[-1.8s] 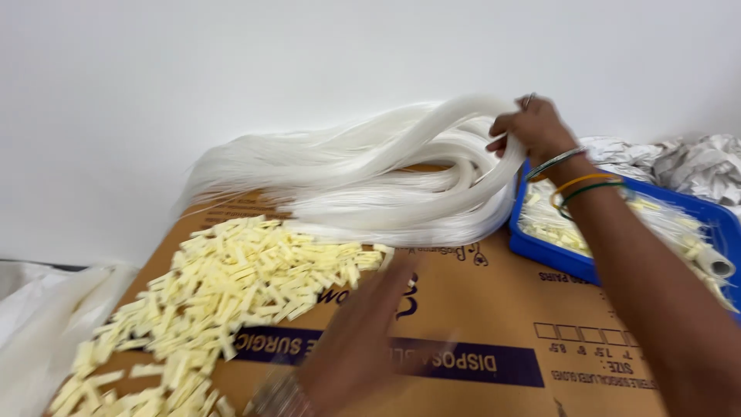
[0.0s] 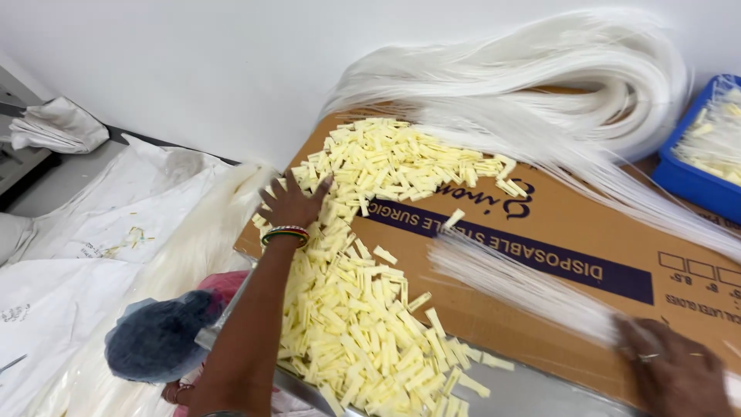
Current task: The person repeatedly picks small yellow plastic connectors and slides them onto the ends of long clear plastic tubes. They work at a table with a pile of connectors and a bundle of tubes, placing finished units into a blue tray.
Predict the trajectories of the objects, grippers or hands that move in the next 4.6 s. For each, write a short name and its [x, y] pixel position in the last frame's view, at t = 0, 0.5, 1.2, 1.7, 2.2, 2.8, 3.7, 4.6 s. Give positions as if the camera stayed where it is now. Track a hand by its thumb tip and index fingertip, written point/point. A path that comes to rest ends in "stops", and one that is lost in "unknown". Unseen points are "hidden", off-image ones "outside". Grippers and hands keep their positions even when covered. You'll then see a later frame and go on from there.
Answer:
bundle of clear plastic tubes: [631, 336] [633, 309] [635, 273] [701, 319] stops
pile of yellow connectors: [342, 237] [340, 208] [352, 201] [362, 209] [376, 216] stops
yellow plastic connector: hidden hidden hidden hidden [408, 235] [477, 275] [593, 411] hidden
long clear plastic tube: hidden hidden hidden [538, 276] [528, 310] [557, 326] [571, 380] [595, 352]
left hand: [333, 177]/[287, 165] [343, 176]/[312, 155] [422, 260]/[392, 204] [420, 224]/[402, 181] [417, 267]/[408, 255] [464, 277]/[467, 260] [462, 281]/[460, 274] [453, 273]/[454, 250]

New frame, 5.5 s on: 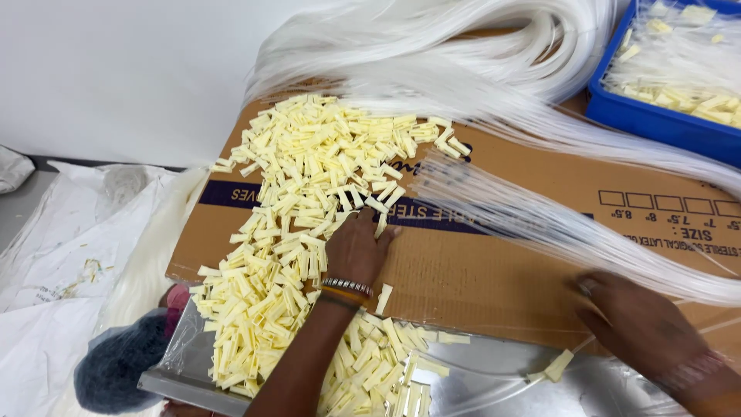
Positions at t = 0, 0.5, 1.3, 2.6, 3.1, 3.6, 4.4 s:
yellow plastic connector: [381, 225] [393, 237] [415, 259] [430, 272] [451, 286] [451, 288] [471, 298]
long clear plastic tube: hidden [536, 239] [472, 313] [492, 309] [486, 315] [483, 311] [493, 318]
left hand: [395, 226]/[375, 219] [407, 249]/[416, 238] [418, 267]/[412, 237] [437, 280]/[423, 249] [463, 295]/[450, 264] [458, 297]/[440, 277] [469, 306]/[450, 291]
right hand: [574, 308]/[566, 279] [549, 252]/[549, 250] [482, 327]/[481, 313] [493, 314]/[492, 302] [480, 319]/[469, 305] [487, 315]/[481, 323] [489, 318]/[485, 281]

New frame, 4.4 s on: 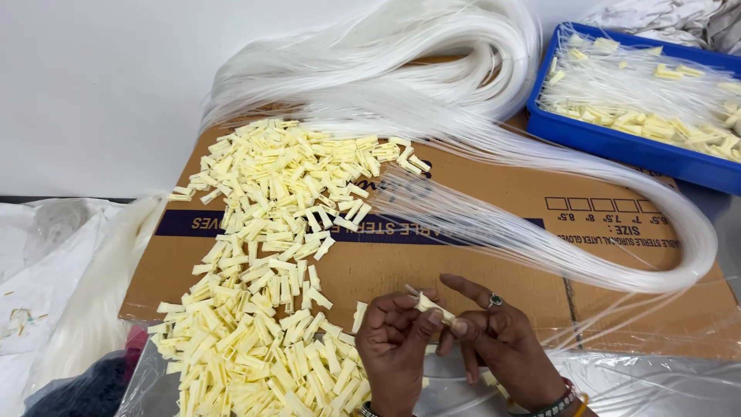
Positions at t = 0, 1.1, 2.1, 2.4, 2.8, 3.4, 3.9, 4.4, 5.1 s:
yellow plastic connector: [435, 309] [571, 344] [573, 353] stops
long clear plastic tube: [456, 323] [510, 336] [577, 329] [599, 327] stops
yellow plastic connector: hidden hidden [359, 267] [361, 277] [377, 281] [388, 286] [513, 333] stops
long clear plastic tube: hidden hidden [438, 248] [398, 280] [421, 304] [424, 307] [458, 339] [427, 371] [427, 371]
long clear plastic tube: hidden hidden hidden hidden hidden hidden hidden [464, 260] [409, 276]
left hand: [434, 317]/[416, 305] [378, 315]/[375, 318] [366, 282]/[361, 257] [361, 281]/[360, 258] [379, 285]/[375, 260] [393, 291]/[383, 266] [348, 278]/[348, 260] [352, 252]/[358, 240] [366, 256]/[364, 237]
right hand: [453, 326]/[446, 292] [595, 357]/[586, 339] [475, 260]/[471, 252] [434, 301]/[426, 289] [443, 328]/[443, 315] [439, 331]/[440, 319] [531, 333]/[525, 315] [472, 271]/[466, 262] [416, 284]/[412, 273]

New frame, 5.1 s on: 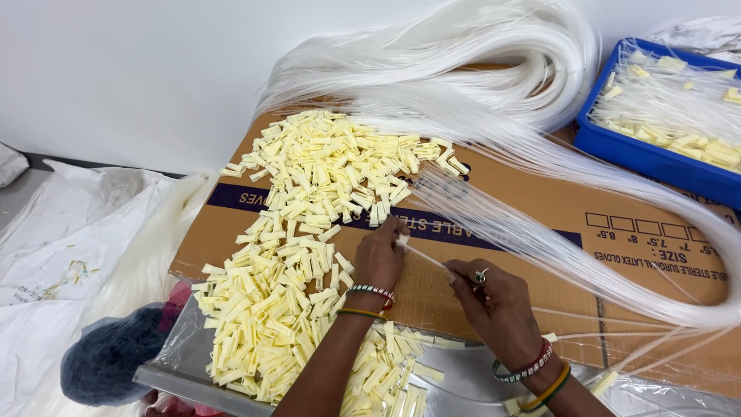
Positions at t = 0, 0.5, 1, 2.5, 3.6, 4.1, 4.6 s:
yellow plastic connector: [402, 240] [410, 259] [468, 319] hidden hidden [561, 349] [561, 349]
long clear plastic tube: [446, 270] [467, 305] [448, 304] hidden hidden [498, 358] [498, 358]
yellow plastic connector: hidden hidden hidden [399, 260] [423, 278] [554, 343] [553, 343]
long clear plastic tube: hidden hidden hidden [477, 323] [469, 319] [505, 347] [500, 349]
yellow plastic connector: hidden hidden hidden hidden [401, 240] [401, 240] [380, 247]
left hand: [403, 248]/[403, 229] [414, 264]/[412, 237] [435, 284]/[443, 272] [393, 264]/[396, 242] [431, 288]/[421, 256] [397, 254]/[415, 240] [392, 260]/[394, 235]
right hand: [453, 278]/[449, 268] [474, 318]/[474, 307] [482, 334]/[477, 309] [489, 343]/[489, 323] [478, 336]/[477, 319] [575, 336]/[572, 313] [572, 258]/[570, 257]

